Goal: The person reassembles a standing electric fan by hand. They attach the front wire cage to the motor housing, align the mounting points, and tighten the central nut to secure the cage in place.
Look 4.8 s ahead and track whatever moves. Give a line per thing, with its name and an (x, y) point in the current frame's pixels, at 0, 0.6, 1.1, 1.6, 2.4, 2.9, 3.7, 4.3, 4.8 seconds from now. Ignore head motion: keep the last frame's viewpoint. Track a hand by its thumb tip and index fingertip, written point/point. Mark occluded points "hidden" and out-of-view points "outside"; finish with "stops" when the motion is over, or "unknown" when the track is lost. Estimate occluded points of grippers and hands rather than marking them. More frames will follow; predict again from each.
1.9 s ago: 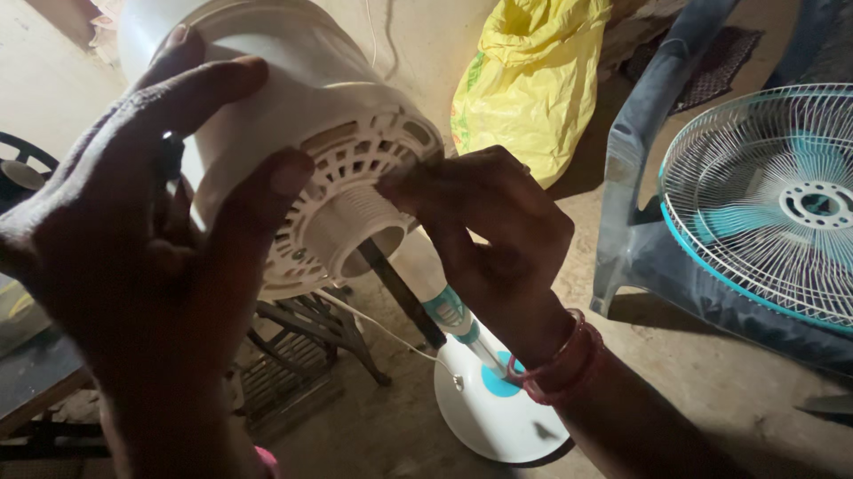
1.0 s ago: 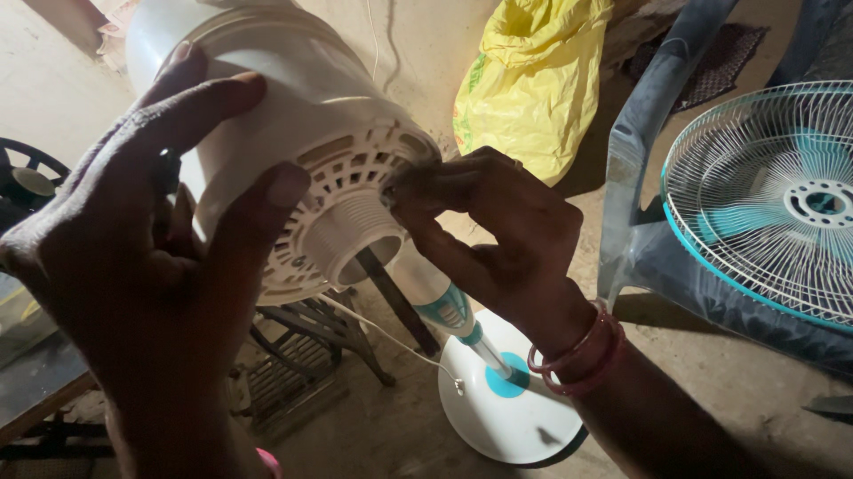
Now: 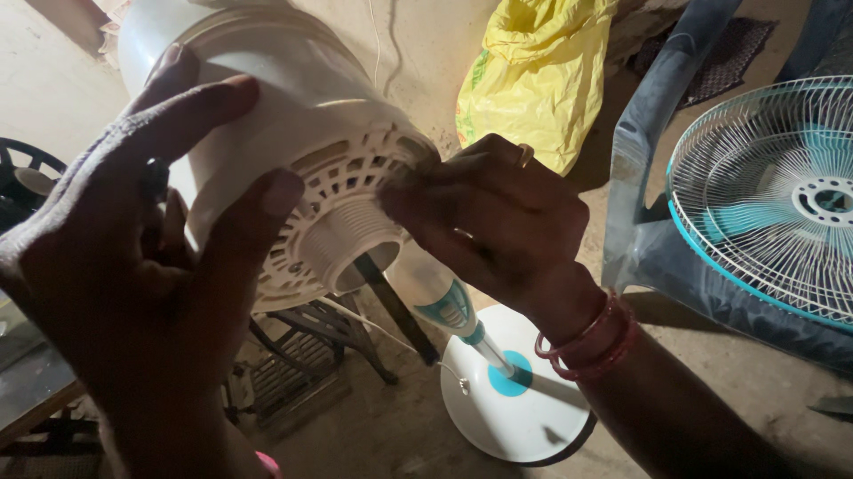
left hand: (274, 156)/(220, 104) (277, 163)/(216, 100) (271, 154)/(220, 92) (278, 152)/(224, 99) (278, 151)/(222, 92) (269, 156)/(215, 104) (282, 141)/(224, 78) (271, 137)/(215, 74) (283, 129)/(220, 62)
right hand: (395, 211)/(395, 190) (404, 206)/(402, 186) (406, 205)/(404, 190) (411, 214)/(398, 194) (412, 211)/(400, 192) (407, 213)/(392, 192) (409, 211)/(395, 195) (406, 208)/(396, 189) (400, 206)/(409, 174)

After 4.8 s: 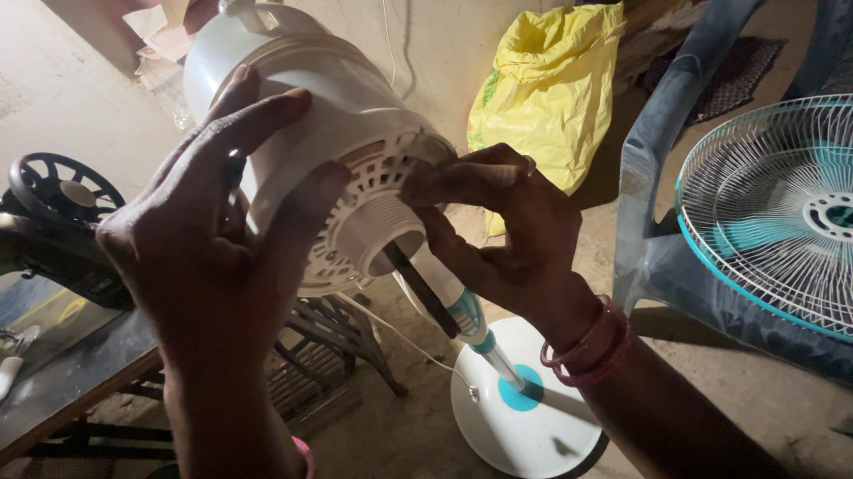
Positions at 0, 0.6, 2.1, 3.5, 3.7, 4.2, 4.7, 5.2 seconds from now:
left hand: (325, 142)/(274, 87) (324, 151)/(271, 93) (322, 143)/(273, 91) (319, 164)/(273, 117) (325, 165)/(279, 115) (331, 170)/(282, 118) (329, 180)/(282, 132) (327, 184)/(278, 130)
right hand: (421, 211)/(430, 182) (426, 211)/(437, 172) (423, 208)/(434, 189) (425, 215)/(430, 186) (424, 220)/(427, 198) (429, 220)/(424, 203) (428, 224)/(428, 198) (427, 223)/(426, 217)

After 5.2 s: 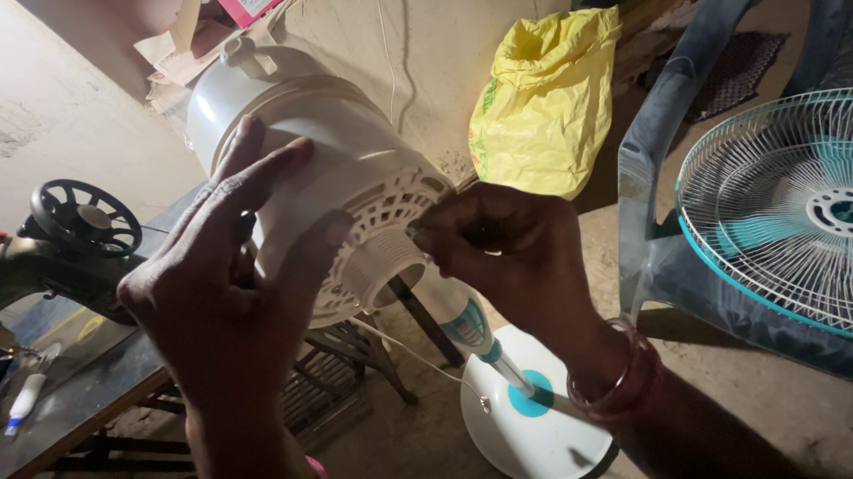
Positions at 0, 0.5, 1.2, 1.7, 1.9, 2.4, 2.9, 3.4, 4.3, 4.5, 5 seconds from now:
red-orange screwdriver: hidden (174, 379) (171, 385) (145, 406) (133, 432) (140, 471) outside outside (435, 478) (585, 422) (579, 420)
small metal screw: (412, 232) (416, 236) (421, 241) (425, 245) hidden hidden hidden hidden hidden hidden (439, 281)
left hand: (331, 205)/(282, 154) (339, 201)/(290, 146) (362, 227)/(304, 161) (361, 246)/(308, 172) (358, 251)/(305, 176) (367, 259)/(310, 189) (369, 272)/(315, 197) (369, 278)/(320, 205) (158, 290)/(256, 201) (298, 224)/(288, 127) (359, 199)/(380, 171)
right hand: (429, 238)/(428, 232) (435, 237)/(424, 236) (436, 258)/(435, 264) (443, 255)/(440, 268) (434, 258)/(432, 275) (434, 250)/(434, 270) (434, 252)/(435, 270) (442, 244)/(435, 263) outside outside/(624, 460) outside/(622, 449)

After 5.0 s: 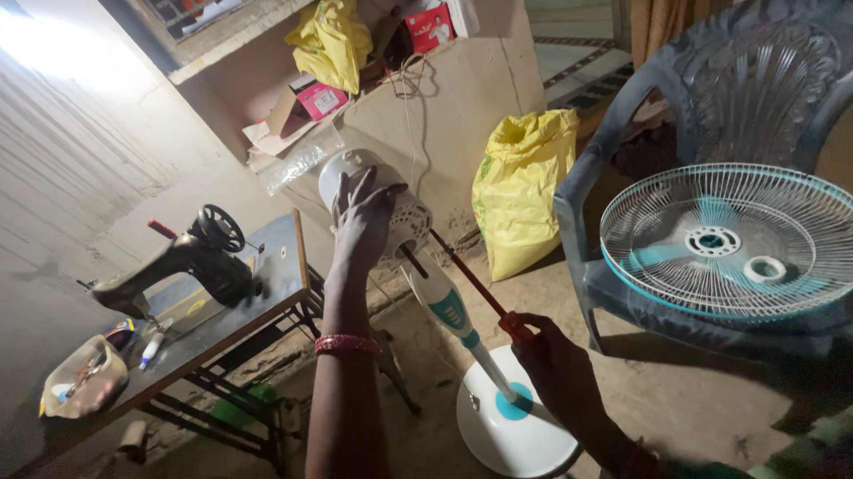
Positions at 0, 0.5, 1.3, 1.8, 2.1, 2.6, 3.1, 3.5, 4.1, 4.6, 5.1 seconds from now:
red-orange screwdriver: (496, 306) (487, 304) (481, 303) stops
small metal screw: (429, 229) (429, 229) (416, 232) stops
right hand: (520, 345)/(519, 323) (507, 339)/(507, 316) (504, 333)/(504, 314) (505, 338)/(505, 314) (506, 340)/(508, 315) (496, 355)/(516, 318) (502, 344)/(512, 322) (505, 336)/(499, 315) (498, 348)/(506, 320) stops

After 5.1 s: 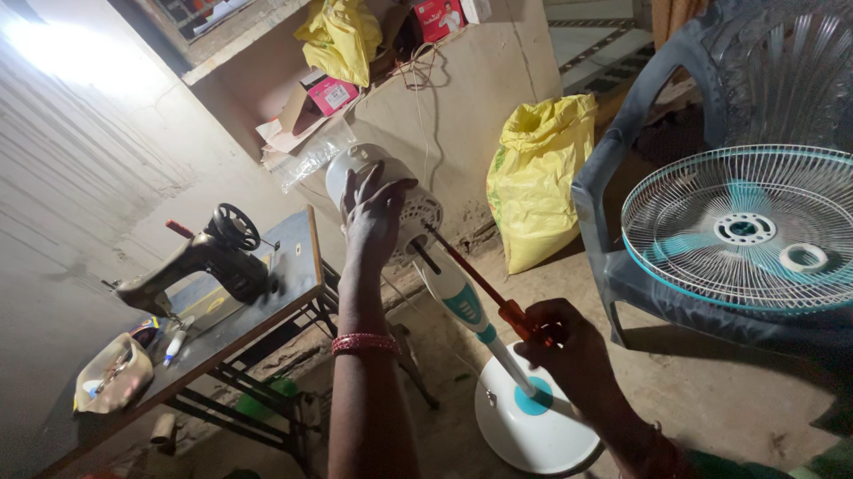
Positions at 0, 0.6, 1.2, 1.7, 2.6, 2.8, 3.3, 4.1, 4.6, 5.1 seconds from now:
right hand: (519, 349)/(528, 319) (525, 336)/(530, 312) (530, 320)/(530, 308) (535, 323)/(535, 308) (523, 342)/(529, 319) (528, 334)/(529, 317) (535, 324)/(533, 317) (528, 336)/(518, 324) (532, 322)/(518, 317) (532, 337)/(525, 323)

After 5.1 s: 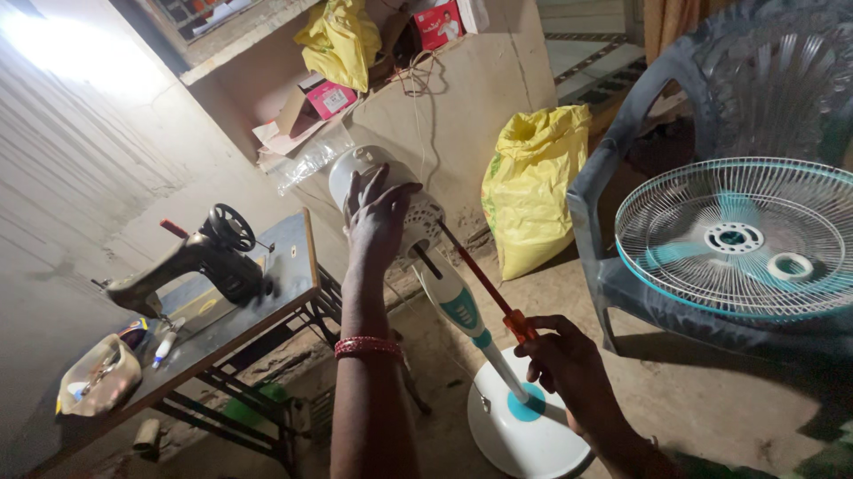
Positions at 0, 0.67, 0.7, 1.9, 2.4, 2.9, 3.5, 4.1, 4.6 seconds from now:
right hand: (531, 342)/(525, 329) (525, 342)/(520, 328) (525, 342)/(520, 328) (518, 344)/(529, 320) (517, 348)/(519, 328) (519, 323)/(513, 314) (518, 338)/(521, 315) (517, 351)/(524, 317) (512, 348)/(527, 313)

